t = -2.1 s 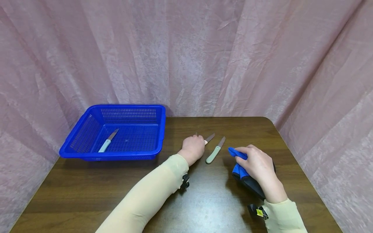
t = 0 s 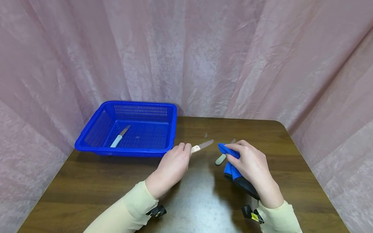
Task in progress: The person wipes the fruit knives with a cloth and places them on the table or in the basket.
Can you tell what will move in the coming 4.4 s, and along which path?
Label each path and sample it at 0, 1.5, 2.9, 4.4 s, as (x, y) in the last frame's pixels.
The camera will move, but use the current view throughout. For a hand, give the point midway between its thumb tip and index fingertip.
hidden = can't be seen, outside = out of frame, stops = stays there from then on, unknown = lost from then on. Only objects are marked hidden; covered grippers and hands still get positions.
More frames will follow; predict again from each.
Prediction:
fruit knife with cream handle: (198, 148) (191, 153) stops
blue cloth with black edging: (241, 167) (227, 165) (218, 164) (222, 163)
left hand: (187, 152) (180, 158) stops
right hand: (224, 150) (210, 149) (200, 150) (204, 148)

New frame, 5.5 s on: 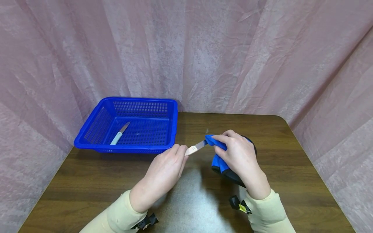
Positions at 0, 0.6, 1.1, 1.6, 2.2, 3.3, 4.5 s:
blue cloth with black edging: (230, 159) (233, 158) (235, 156) (228, 159) (222, 161) (224, 160) (230, 159)
right hand: (212, 141) (216, 140) (218, 139) (210, 143) (203, 148) (205, 147) (212, 142)

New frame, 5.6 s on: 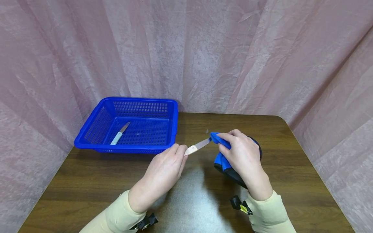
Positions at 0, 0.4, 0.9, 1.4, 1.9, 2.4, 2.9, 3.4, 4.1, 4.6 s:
blue cloth with black edging: (233, 157) (236, 156) (238, 155) (237, 156) (236, 156) (234, 156) (234, 157) (231, 157) (226, 159) (222, 162)
right hand: (217, 139) (220, 138) (222, 137) (222, 137) (220, 138) (219, 138) (217, 139) (213, 140) (206, 147) (202, 149)

